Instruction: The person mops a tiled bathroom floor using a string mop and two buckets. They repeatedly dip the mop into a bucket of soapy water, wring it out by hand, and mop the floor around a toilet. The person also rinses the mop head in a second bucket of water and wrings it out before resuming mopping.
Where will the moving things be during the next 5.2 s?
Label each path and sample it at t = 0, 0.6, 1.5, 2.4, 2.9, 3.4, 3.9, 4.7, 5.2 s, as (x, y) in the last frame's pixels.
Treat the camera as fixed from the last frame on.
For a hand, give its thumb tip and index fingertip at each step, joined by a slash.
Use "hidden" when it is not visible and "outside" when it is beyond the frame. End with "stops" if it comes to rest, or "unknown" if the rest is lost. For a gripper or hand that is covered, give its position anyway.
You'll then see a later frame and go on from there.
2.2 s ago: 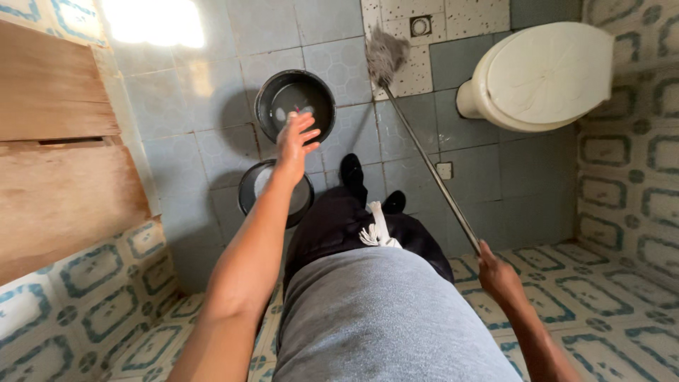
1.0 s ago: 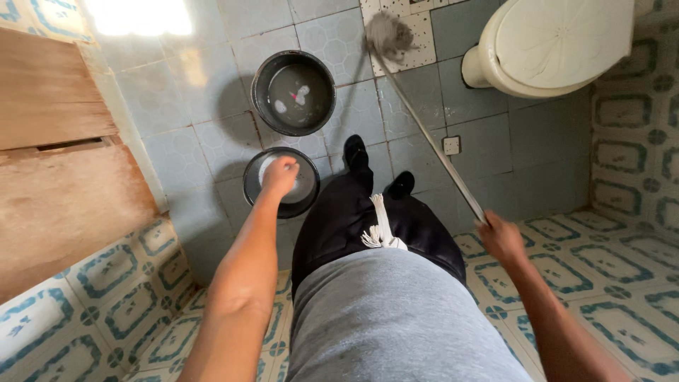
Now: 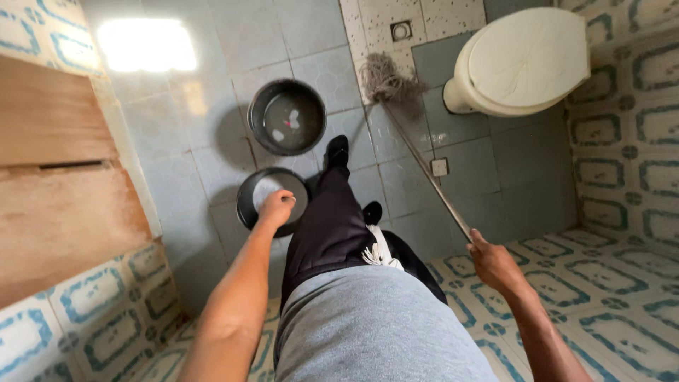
string mop with metal handle: (419, 161) (405, 116) (404, 89) (474, 7) (427, 89) (461, 56) (436, 161) (426, 110) (482, 22)
left hand: (292, 198)/(289, 194) (308, 112)/(305, 108) (302, 130)/(300, 125) (309, 77)/(309, 72) (335, 70)/(334, 66) (339, 94)/(338, 87) (320, 133)/(318, 127) (343, 100)/(342, 96) (347, 90)/(343, 86)
right hand: (471, 243)/(471, 230) (449, 213)/(449, 190) (438, 176)/(441, 156) (449, 66)/(453, 61) (413, 175)/(402, 177) (427, 104)/(429, 108) (446, 254)/(455, 233) (443, 172)/(448, 162) (511, 55)/(524, 64)

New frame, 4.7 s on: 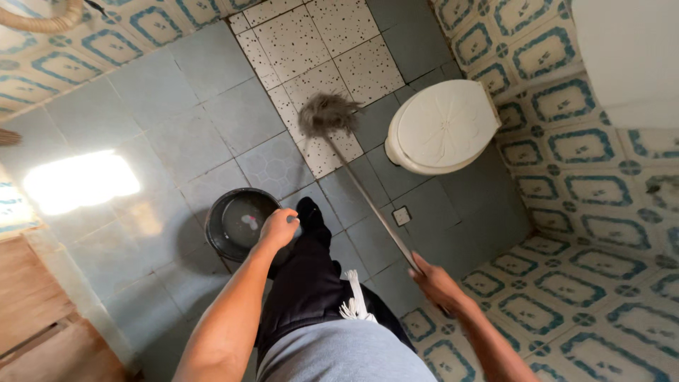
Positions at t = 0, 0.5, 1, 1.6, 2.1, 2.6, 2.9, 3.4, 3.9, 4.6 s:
string mop with metal handle: (376, 210) (398, 156) (397, 170) (442, 27) (560, 13) (466, 72) (397, 151) (382, 181) (416, 182) (346, 201)
left hand: (296, 220)/(294, 214) (297, 210)/(292, 206) (322, 217)/(314, 213) (333, 203)/(324, 199) (333, 230)/(324, 227) (342, 227)/(334, 222) (342, 244)/(335, 241) (338, 240)/(330, 236) (318, 260)/(312, 255) (262, 310)/(257, 301)
right hand: (409, 269)/(410, 251) (432, 183)/(445, 184) (426, 238)/(420, 233) (491, 48)/(481, 55) outside (527, 26)/(520, 41) (445, 140)/(450, 145) (427, 229)/(424, 216) (468, 201)/(479, 213) (360, 245)/(358, 238)

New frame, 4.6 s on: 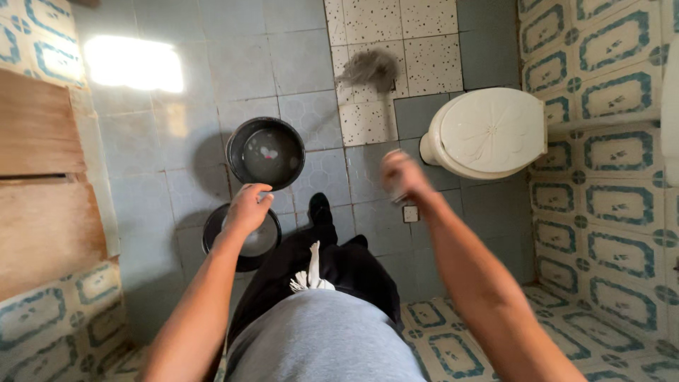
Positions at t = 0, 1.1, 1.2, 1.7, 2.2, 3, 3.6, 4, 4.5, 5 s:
string mop with metal handle: (388, 133) (440, 194) (448, 202) (466, 202) (430, 243) (334, 246) (338, 234) (313, 254) (339, 222) (327, 198)
black bucket of soapy water: (242, 238) (242, 238) (242, 238) (242, 238) (242, 238) (242, 238) (242, 238) (242, 238) (242, 238) (293, 175)
left hand: (272, 197)/(270, 189) (406, 230)/(416, 200) (465, 224)/(469, 196) (513, 213)/(503, 214) (494, 233)/(488, 229) (296, 264)/(296, 258) (222, 227)/(220, 223) (215, 205)/(219, 202) (266, 173)/(268, 170) (267, 157)/(273, 153)
right hand: (383, 179)/(384, 173) (477, 205)/(487, 221) (498, 221)/(504, 237) (528, 252)/(527, 250) (457, 223)/(464, 216) (333, 248)/(338, 245) (321, 232)/(324, 235) (307, 248)/(307, 250) (324, 209)/(326, 210) (296, 177)/(298, 177)

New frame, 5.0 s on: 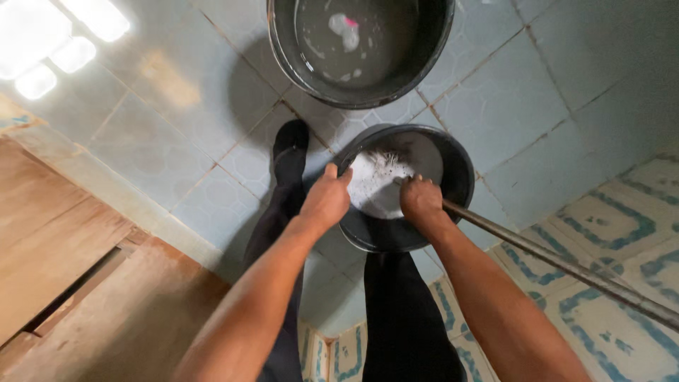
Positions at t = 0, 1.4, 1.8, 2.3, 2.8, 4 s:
string mop with metal handle: (509, 238) (413, 163) (441, 133) (368, 140) (360, 141) (350, 152)
black bucket of soapy water: (401, 188) (341, 129) (338, 117) stops
left hand: (342, 189)/(350, 171) (288, 119)/(293, 110) (309, 132)/(309, 123) (315, 153)/(314, 149) (299, 124)/(307, 133) (294, 122)/(318, 126)
right hand: (412, 193)/(414, 186) (392, 157)/(403, 161) (354, 127)/(357, 124) (376, 145)/(378, 134) (360, 140)/(378, 150) (302, 146)/(308, 154)

